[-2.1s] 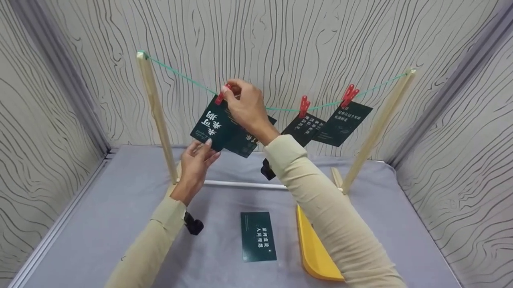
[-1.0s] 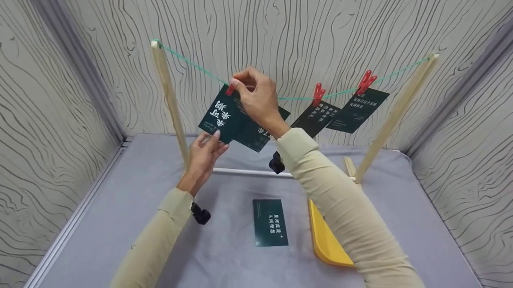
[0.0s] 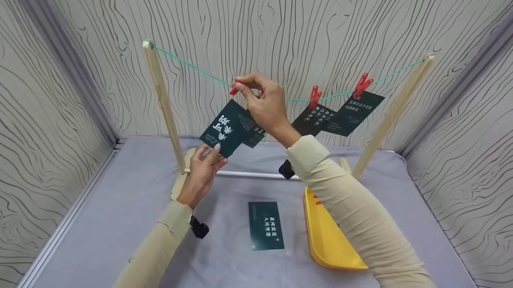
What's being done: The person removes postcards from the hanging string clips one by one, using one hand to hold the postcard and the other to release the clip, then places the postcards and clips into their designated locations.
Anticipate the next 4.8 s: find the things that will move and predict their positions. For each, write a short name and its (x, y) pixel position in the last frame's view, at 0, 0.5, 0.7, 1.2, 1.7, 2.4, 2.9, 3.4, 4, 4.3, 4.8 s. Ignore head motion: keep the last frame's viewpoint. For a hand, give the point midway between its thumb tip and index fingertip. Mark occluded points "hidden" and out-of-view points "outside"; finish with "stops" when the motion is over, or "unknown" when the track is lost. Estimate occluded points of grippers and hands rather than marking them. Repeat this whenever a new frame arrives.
dark green postcard with large white characters: (227, 129) (227, 141) (228, 143) (233, 153) (244, 164) (254, 200) (256, 213) (260, 218) (266, 226) stops
red plastic clip: (236, 88) (238, 85) (241, 84) (249, 95) (259, 120) (279, 154) (285, 165) (294, 174) (302, 186) (309, 190) (317, 200)
left hand: (225, 151) (222, 160) (223, 163) (227, 171) (235, 178) (247, 188) (255, 195) (262, 200) (271, 210) stops
right hand: (242, 91) (248, 88) (252, 89) (261, 100) (268, 123) (285, 157) (287, 173) (295, 182) (300, 194) (306, 197) (311, 210)

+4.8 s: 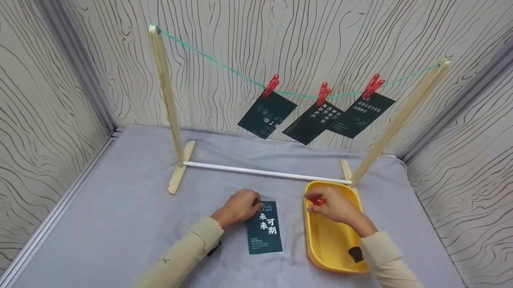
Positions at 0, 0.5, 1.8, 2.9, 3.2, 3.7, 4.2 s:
red plastic clip: (317, 202) (322, 205) (320, 211) (325, 215) stops
left hand: (268, 211) (266, 212) (268, 211) (268, 209) (267, 203) (260, 192) (256, 185)
right hand: (311, 212) (318, 209) (322, 220) (325, 205) (325, 199) (323, 189) (318, 181)

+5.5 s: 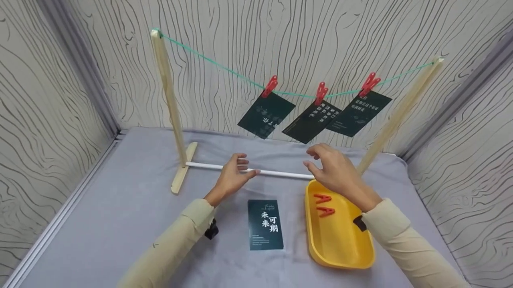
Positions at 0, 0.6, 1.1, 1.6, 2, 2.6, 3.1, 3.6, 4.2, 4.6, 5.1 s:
left hand: (259, 169) (257, 163) (256, 154) (258, 152) (258, 151) (259, 147) (257, 143) (256, 137) (259, 132) stops
right hand: (311, 165) (310, 158) (314, 139) (313, 133) (312, 122) (301, 109) (293, 101) (284, 96) (281, 96) (277, 92) (280, 84)

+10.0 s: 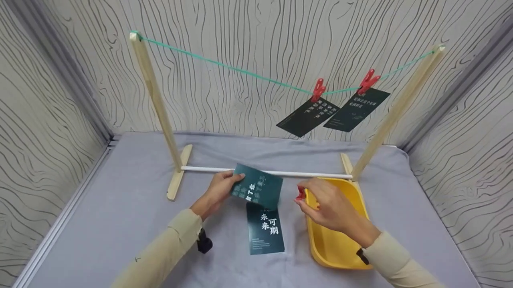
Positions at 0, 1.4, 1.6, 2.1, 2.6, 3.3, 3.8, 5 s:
dark green postcard with shiny lettering: (256, 186) (259, 217) (261, 222) (263, 227) stops
red plastic clip: (301, 194) (317, 216) (318, 221) (322, 224) (324, 230) (324, 225) (326, 225) (326, 219)
left hand: (250, 181) (261, 206) (265, 209) (270, 215) (268, 214) (270, 213) stops
right hand: (303, 203) (313, 222) (315, 226) (320, 230) (327, 240) (327, 236) (331, 233) (329, 224)

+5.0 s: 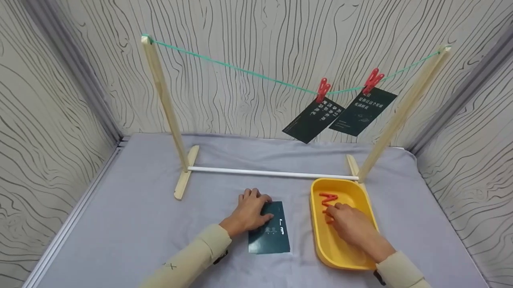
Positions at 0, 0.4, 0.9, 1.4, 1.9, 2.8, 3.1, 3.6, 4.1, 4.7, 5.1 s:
left hand: (278, 215) (279, 213) (279, 206) (279, 206) (279, 205) (285, 184) (286, 173) (290, 165) (289, 149) (293, 142) (296, 135)
right hand: (335, 225) (334, 225) (334, 218) (329, 211) (325, 204) (325, 172) (326, 164) (330, 150) (333, 136) (337, 116) (341, 100)

